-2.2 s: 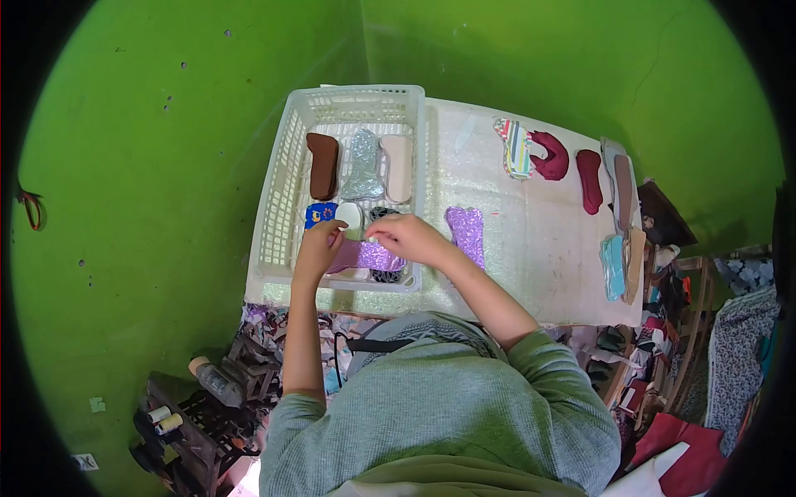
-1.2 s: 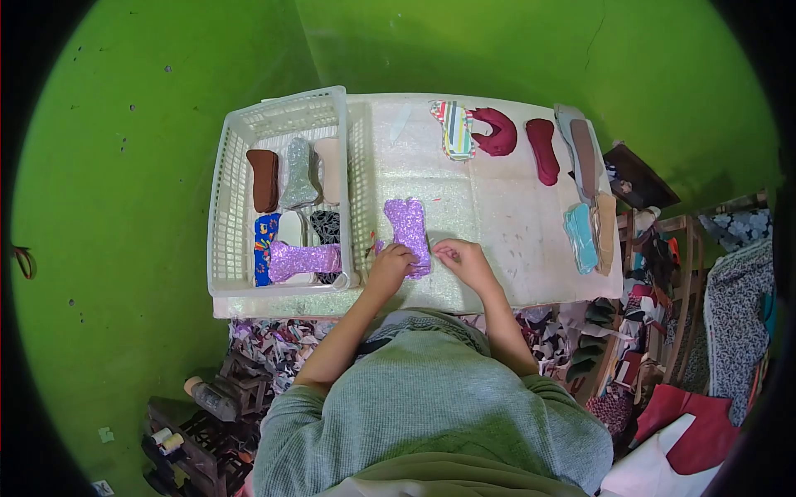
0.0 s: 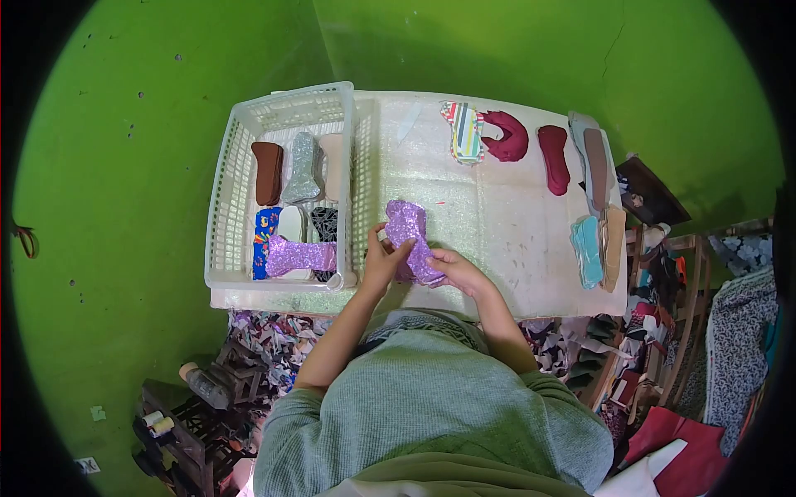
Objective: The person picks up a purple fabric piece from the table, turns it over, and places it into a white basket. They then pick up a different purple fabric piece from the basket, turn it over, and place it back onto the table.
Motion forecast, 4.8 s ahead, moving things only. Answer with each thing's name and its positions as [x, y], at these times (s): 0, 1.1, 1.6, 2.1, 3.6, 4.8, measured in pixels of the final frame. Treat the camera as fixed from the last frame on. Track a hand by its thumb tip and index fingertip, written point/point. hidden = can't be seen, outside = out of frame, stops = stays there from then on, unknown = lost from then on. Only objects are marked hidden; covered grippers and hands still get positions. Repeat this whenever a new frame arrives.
purple glitter fabric piece: [412, 242] [367, 224] [286, 232] [298, 254] stops
left hand: [411, 243]/[390, 225] [321, 226]/[325, 225] [259, 241]/[258, 244] [268, 256]/[264, 254] [280, 257]/[284, 248] [418, 279]/[419, 261]
right hand: [427, 258]/[417, 257] [417, 227]/[417, 229] [323, 228]/[329, 218] [323, 239]/[319, 231] [323, 248]/[324, 248] [446, 263]/[447, 258]

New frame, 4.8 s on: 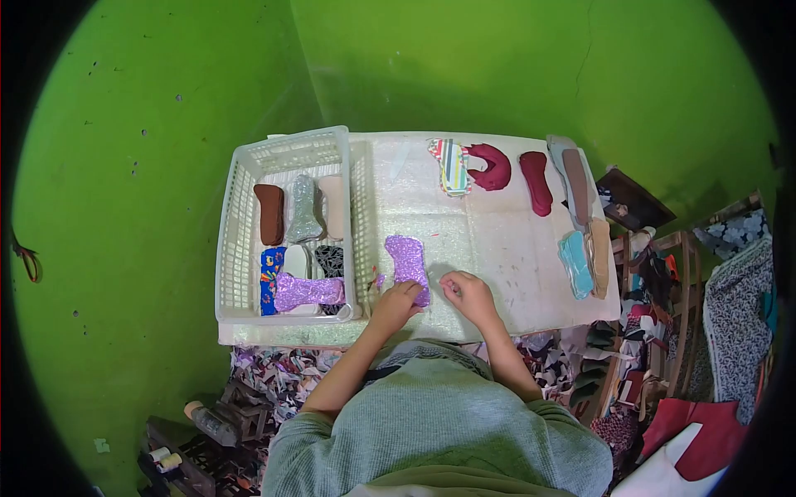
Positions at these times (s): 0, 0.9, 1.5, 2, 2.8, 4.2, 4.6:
purple glitter fabric piece: [409, 267] [409, 265] [418, 258] [420, 269] [341, 271] [309, 291] [307, 291]
left hand: [420, 305]/[421, 289] [415, 295]/[413, 290] [417, 283]/[405, 268] [392, 264]/[393, 258] [299, 278]/[300, 274] [283, 299]/[278, 292] [280, 298]/[275, 292]
right hand: [445, 287]/[446, 283] [435, 286]/[436, 288] [435, 275]/[424, 267] [453, 278]/[446, 277] [381, 270]/[382, 267] [333, 277]/[335, 278] [333, 278]/[336, 280]

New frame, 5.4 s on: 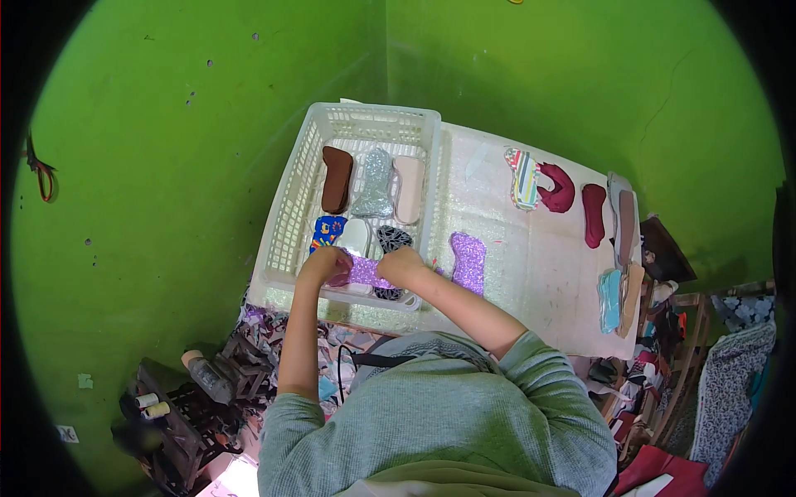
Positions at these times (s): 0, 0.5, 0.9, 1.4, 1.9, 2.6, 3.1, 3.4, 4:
purple glitter fabric piece: [364, 271] [382, 275] stops
left hand: [344, 271]/[349, 267] [390, 254]/[391, 243] [475, 311]/[481, 297] [466, 308]/[475, 296] [466, 310]/[473, 295] [469, 308]/[477, 293] [470, 308]/[475, 290] [469, 305]/[475, 295] [468, 299]/[473, 292]
right hand: [392, 273]/[388, 276] [443, 263]/[441, 257] [499, 293]/[499, 285] [500, 301]/[498, 295] stops

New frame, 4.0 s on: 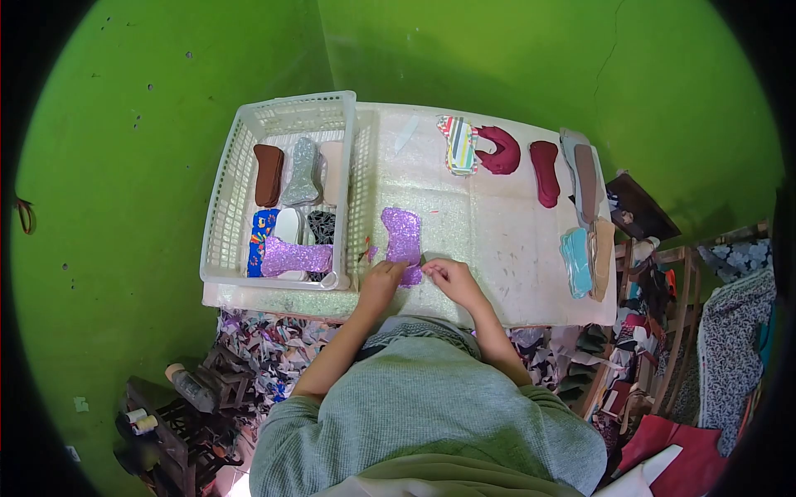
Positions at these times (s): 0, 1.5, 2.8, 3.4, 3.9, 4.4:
purple glitter fabric piece: [404, 241] [401, 241] [406, 246] [422, 253] [365, 237] [296, 242]
left hand: [400, 274]/[405, 266] [412, 285]/[409, 261] [398, 259]/[393, 248] [402, 244]/[391, 228] [316, 230]/[315, 225] [254, 236]/[253, 219]
right hand: [432, 272]/[426, 267] [414, 268]/[410, 259] [424, 265]/[416, 251] [455, 260]/[450, 255] [404, 232]/[403, 229] [306, 229]/[311, 226]

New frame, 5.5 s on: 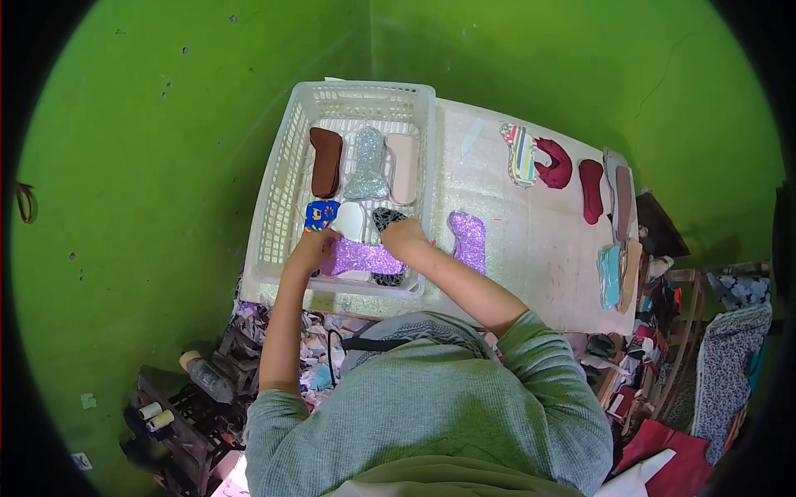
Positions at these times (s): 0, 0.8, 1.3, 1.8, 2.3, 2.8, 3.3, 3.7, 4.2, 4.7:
purple glitter fabric piece: [469, 242] [469, 242] [469, 242] [476, 251] [473, 251] [473, 249] [481, 251] [488, 263] [493, 257] [408, 238]
left hand: [330, 253]/[337, 238] [337, 259]/[343, 255] [406, 249]/[407, 243] [477, 293]/[481, 274] [475, 294]/[476, 281] [475, 285]/[474, 280] [486, 273]/[476, 252] [492, 259]/[475, 238] [467, 257]/[463, 251] [367, 235]/[361, 228]
right hand: [396, 241]/[395, 242] [390, 261]/[382, 262] [453, 249]/[448, 244] [497, 278]/[495, 272] [499, 281]/[495, 274] [486, 270]/[483, 281] [495, 264]/[488, 257] [508, 274]/[500, 268] [523, 260]/[517, 255] [460, 238]/[456, 228]

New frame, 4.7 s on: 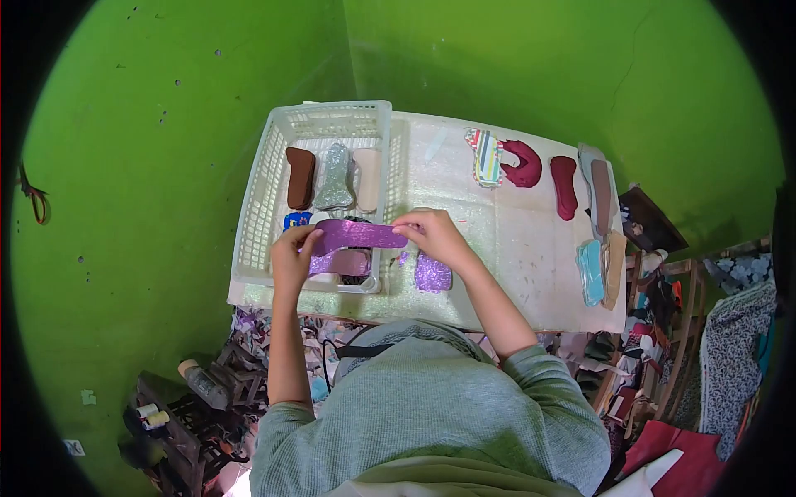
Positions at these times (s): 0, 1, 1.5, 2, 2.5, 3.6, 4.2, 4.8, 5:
purple glitter fabric piece: [358, 236] [333, 262] stops
purple glitter fabric piece: [432, 267] [432, 267] [432, 267] [432, 267] [432, 267] [435, 250] stops
left hand: [318, 233]/[314, 228] [305, 258]/[299, 252] [309, 256]/[305, 247] [311, 265]/[312, 257] [396, 249]/[394, 244] [443, 283]/[442, 276] [440, 289]/[444, 270] stops
right hand: [398, 230]/[396, 223] [357, 248]/[356, 243] [346, 248]/[343, 250] [351, 259]/[344, 259] [428, 240]/[422, 236] [457, 278]/[453, 279] [452, 286]/[452, 279] [450, 286]/[451, 283] [448, 279]/[445, 283]

